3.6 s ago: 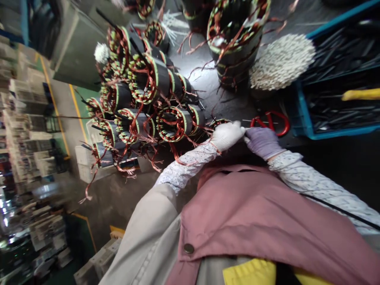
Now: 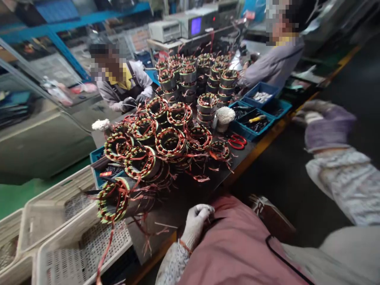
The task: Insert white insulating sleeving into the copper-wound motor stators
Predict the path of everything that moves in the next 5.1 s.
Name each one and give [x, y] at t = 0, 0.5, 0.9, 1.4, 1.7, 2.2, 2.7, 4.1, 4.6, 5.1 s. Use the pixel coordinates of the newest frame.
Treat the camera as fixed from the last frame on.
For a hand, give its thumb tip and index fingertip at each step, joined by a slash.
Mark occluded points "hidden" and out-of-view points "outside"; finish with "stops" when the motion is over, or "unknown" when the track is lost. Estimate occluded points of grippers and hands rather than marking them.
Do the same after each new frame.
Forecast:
small copper-wound stator: [219, 150] [219, 150] [219, 150] [217, 159] [219, 159] [224, 160] [224, 160] [224, 160] [224, 160] hidden
left hand: [211, 209]/[212, 213] [239, 173]/[241, 179] [240, 167]/[239, 162] [226, 171]/[225, 164] [219, 189]/[212, 183] [256, 210]/[252, 202] [260, 200]/[255, 194] [235, 199]/[233, 195] [250, 175]/[242, 167] [255, 141]/[255, 133]

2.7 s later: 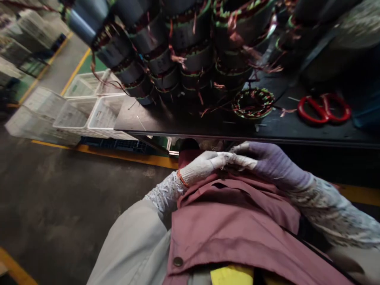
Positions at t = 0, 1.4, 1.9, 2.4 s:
left hand: [236, 160]/[242, 161] [218, 160]/[222, 159] [270, 140]/[271, 125] outside

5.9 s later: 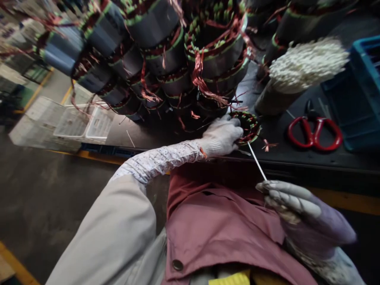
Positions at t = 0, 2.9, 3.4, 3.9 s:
small copper-wound stator: [245, 128] [222, 133] stops
white insulating sleeve: hidden [231, 165] [223, 167] [218, 149]
left hand: [234, 145]/[237, 139] [218, 149]/[227, 140] [217, 149]/[228, 134] [217, 147]/[226, 129]

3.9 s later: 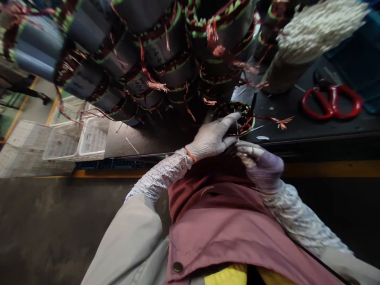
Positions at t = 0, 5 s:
white insulating sleeve: [237, 139] [298, 120]
left hand: [234, 137]/[240, 116] [234, 133]/[242, 124]
right hand: [241, 155]/[241, 154] [268, 179]/[268, 179]

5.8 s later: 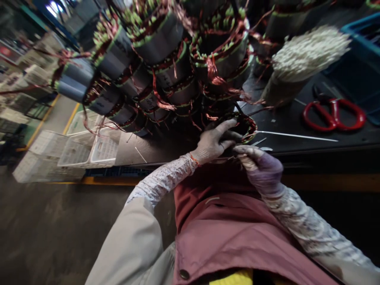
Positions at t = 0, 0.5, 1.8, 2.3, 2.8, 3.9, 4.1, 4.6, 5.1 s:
small copper-wound stator: [240, 130] [239, 129] [231, 133] [235, 136] [240, 130] [242, 124] stops
white insulating sleeve: [236, 150] [239, 150] [237, 133] [296, 121] stops
white insulating sleeve: hidden hidden hidden hidden [295, 121] [239, 147] [237, 149] [244, 142] [243, 134]
left hand: [232, 139]/[237, 122] [239, 141]/[244, 142] [235, 145]/[238, 141] [231, 152]/[234, 139] [235, 144]/[241, 137] [237, 142]/[247, 123] [236, 138]/[239, 121] [238, 138]/[242, 131] [236, 139]/[242, 131]
right hand: [237, 154]/[236, 150] [244, 155]/[244, 155] [261, 101]/[249, 118] [333, 45]/[331, 51] [286, 176]/[278, 170] [243, 165]/[237, 160] [240, 155]/[237, 151] [239, 141]/[239, 141] [241, 136]/[252, 143]

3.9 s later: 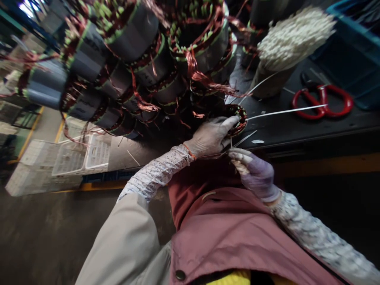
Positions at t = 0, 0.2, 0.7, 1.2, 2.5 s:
small copper-wound stator: [232, 121] [231, 122] [231, 120] [231, 122] [231, 130]
white insulating sleeve: [232, 145] [229, 146] [236, 139] [234, 131] [260, 143]
left hand: [229, 139]/[238, 120] [227, 136]/[230, 119] [229, 136]/[232, 128] [228, 137]/[233, 128] [227, 148]/[232, 135]
right hand: [236, 163]/[230, 159] [233, 153]/[230, 149] [230, 139]/[231, 138] [231, 134]/[243, 140] [302, 112]/[317, 100]

